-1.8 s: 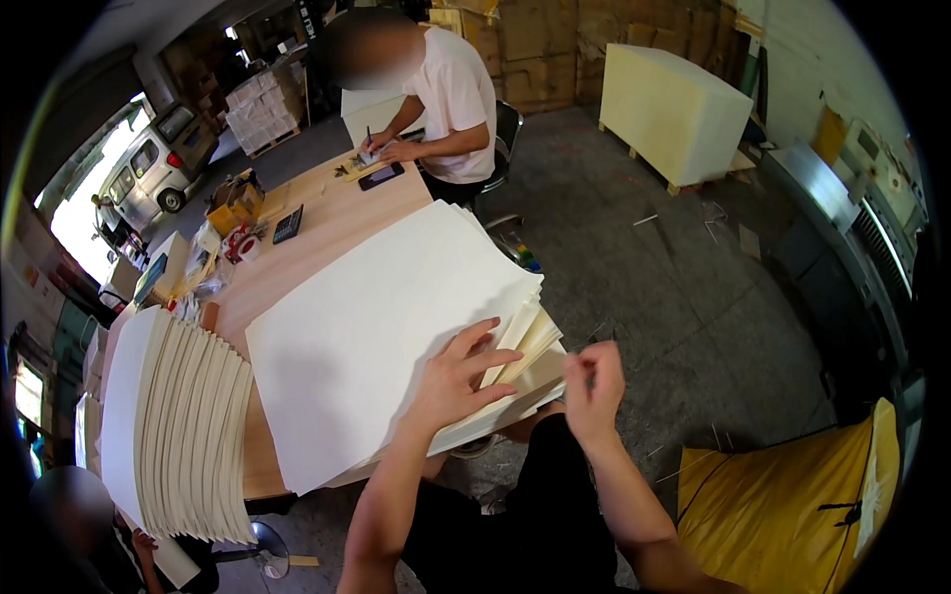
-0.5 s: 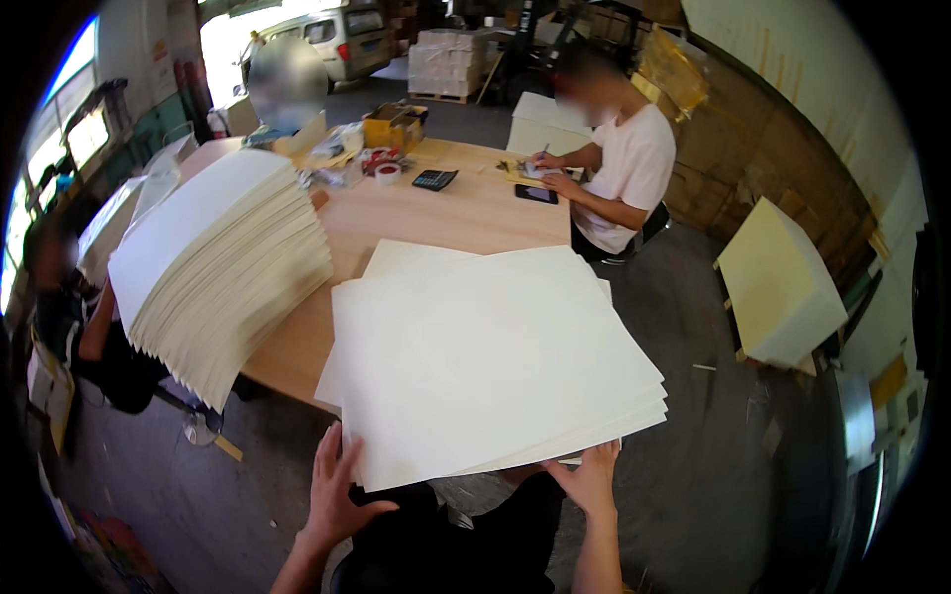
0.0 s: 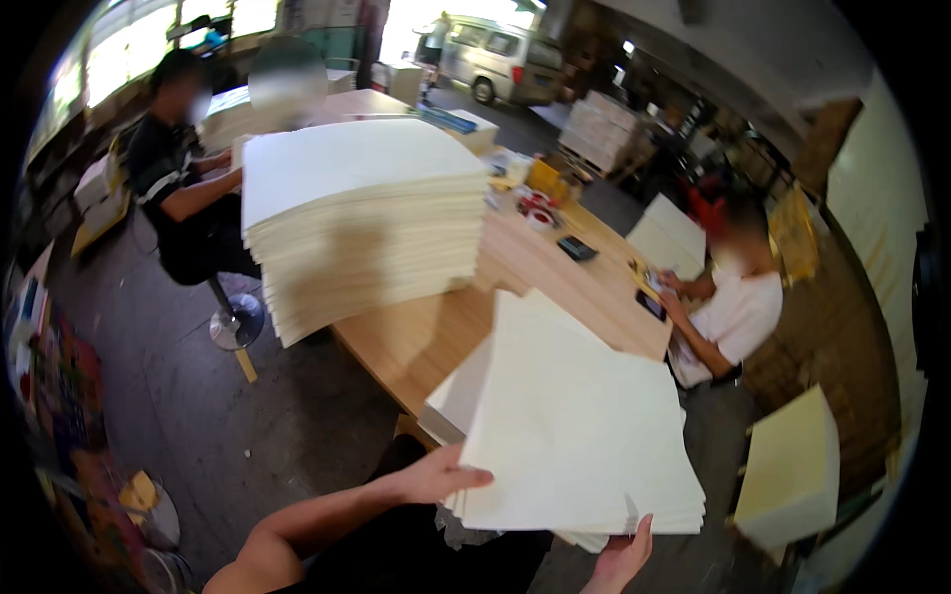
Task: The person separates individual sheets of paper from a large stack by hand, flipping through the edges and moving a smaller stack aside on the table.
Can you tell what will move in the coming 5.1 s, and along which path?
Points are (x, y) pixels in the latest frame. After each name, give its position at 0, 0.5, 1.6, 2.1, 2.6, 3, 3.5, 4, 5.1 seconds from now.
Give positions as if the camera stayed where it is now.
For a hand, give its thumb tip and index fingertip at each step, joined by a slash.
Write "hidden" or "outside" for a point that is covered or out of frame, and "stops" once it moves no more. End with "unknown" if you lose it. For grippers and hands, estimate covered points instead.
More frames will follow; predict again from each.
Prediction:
small batch of white paper sheets: (580, 431) (428, 226) (351, 149) (360, 144) stops
large squared stack of white paper: (458, 398) (458, 398) (458, 398) (458, 398) (573, 438) (581, 442) (578, 435) (579, 442) (529, 425)
left hand: (486, 475)/(494, 460) (315, 327)/(324, 309) (241, 181)/(253, 181) (310, 366)/(317, 364) (383, 371)/(391, 362) (413, 384)/(410, 371) (403, 380)/(403, 367) (407, 376)/(413, 369) (365, 359)/(375, 353)
right hand: (643, 517)/(645, 503) (549, 297)/(558, 280) (362, 324)/(358, 327) outside outside outside outside outside (502, 574)/(492, 576)

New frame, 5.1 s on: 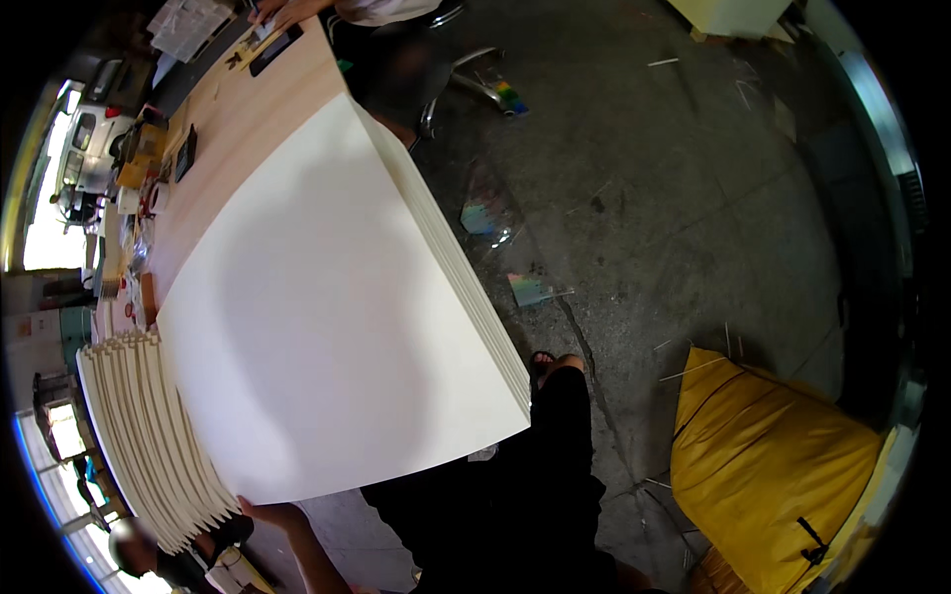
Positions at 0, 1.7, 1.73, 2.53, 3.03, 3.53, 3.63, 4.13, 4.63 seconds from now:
large squared stack of white paper: (334, 319) (333, 275) (334, 277) (347, 232) (318, 262) (306, 277) (304, 277) (298, 281) (298, 281)
left hand: (238, 495)/(240, 470) (252, 470)/(256, 441) (252, 470)/(255, 441) (233, 492)/(226, 473) (386, 411)/(385, 398) (348, 400)/(343, 393) (360, 408)/(348, 394) (385, 427)/(361, 389) (392, 436)/(363, 403)
right hand: (555, 371)/(553, 379) (600, 320)/(566, 273) (598, 317)/(564, 272) (578, 289)/(551, 281) (516, 347)/(553, 349) (415, 360)/(469, 378) (414, 351)/(463, 379) (414, 359)/(461, 389) (424, 341)/(455, 388)

